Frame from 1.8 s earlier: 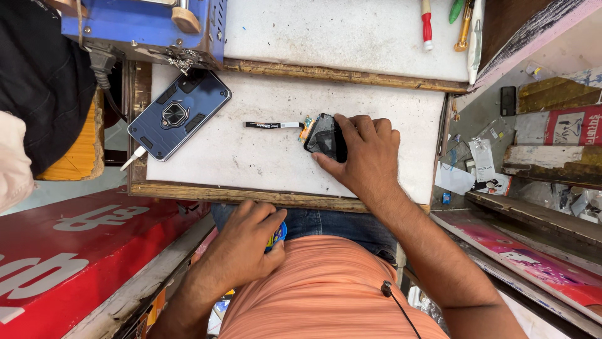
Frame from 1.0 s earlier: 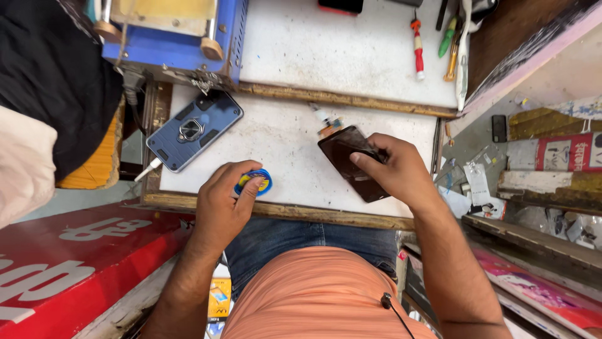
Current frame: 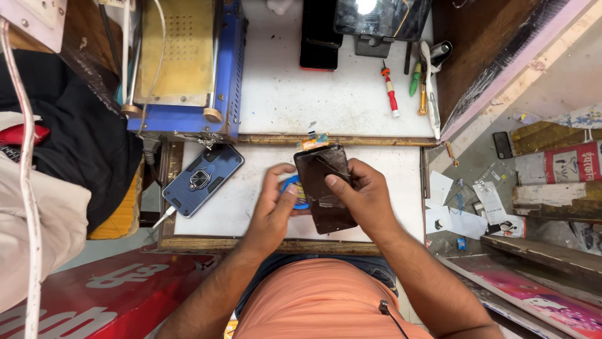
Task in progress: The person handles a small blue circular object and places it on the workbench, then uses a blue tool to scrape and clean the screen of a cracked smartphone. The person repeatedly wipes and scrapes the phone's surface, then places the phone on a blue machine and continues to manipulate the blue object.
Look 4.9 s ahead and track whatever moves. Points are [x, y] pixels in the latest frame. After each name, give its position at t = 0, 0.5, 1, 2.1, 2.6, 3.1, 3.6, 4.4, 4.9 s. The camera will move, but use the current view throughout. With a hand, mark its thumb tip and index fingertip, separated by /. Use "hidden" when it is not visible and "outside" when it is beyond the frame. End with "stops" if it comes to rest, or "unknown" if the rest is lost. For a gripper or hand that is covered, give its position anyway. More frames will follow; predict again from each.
small round blue tin with yellow label: [295, 192] [223, 164] [150, 83] [188, 41] [191, 41] [187, 46] stops
cracked phone screen with flex cable: [325, 188] [258, 162] [183, 93] [181, 27] [181, 27] [183, 29] [185, 31] stops
left hand: [293, 188]/[295, 173] [244, 158]/[237, 138] [173, 81]/[160, 66] [202, 38]/[188, 18] [201, 38]/[188, 18] [190, 44]/[190, 23] [196, 50]/[187, 30] [198, 48]/[189, 28] [199, 54]/[178, 33]
right hand: [330, 180]/[331, 179] [359, 184]/[355, 181] [262, 234]/[240, 222] [298, 251]/[286, 248] [350, 256]/[346, 241] [348, 233]/[352, 209] [346, 233]/[347, 208] [325, 285]/[304, 283] [266, 295]/[280, 298]

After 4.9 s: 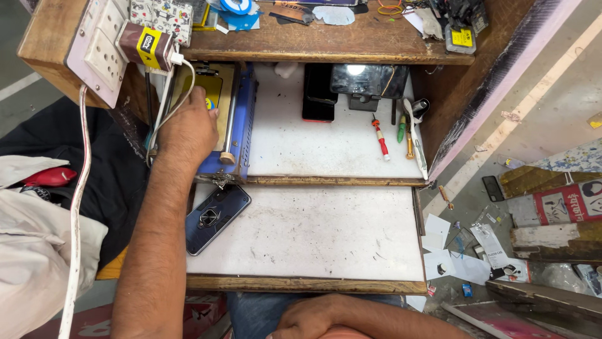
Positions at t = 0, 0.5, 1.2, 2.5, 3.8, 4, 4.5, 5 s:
red and white screwdriver: [380, 137] [380, 137] [380, 137] [380, 137] [380, 137] [380, 137] [380, 137] [405, 123]
right hand: outside [337, 151]/[338, 125] [344, 102]/[367, 44] [320, 173]/[314, 169] [322, 180]/[319, 175] [337, 156]/[333, 150] [334, 175]/[335, 155] [346, 133]/[372, 108]

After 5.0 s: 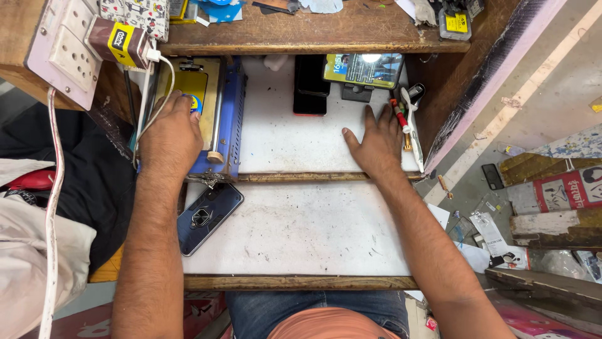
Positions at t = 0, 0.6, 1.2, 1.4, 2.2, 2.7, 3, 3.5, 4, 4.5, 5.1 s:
right hand: [339, 125]/[366, 99] [350, 149]/[345, 138] [353, 156]/[346, 141] stops

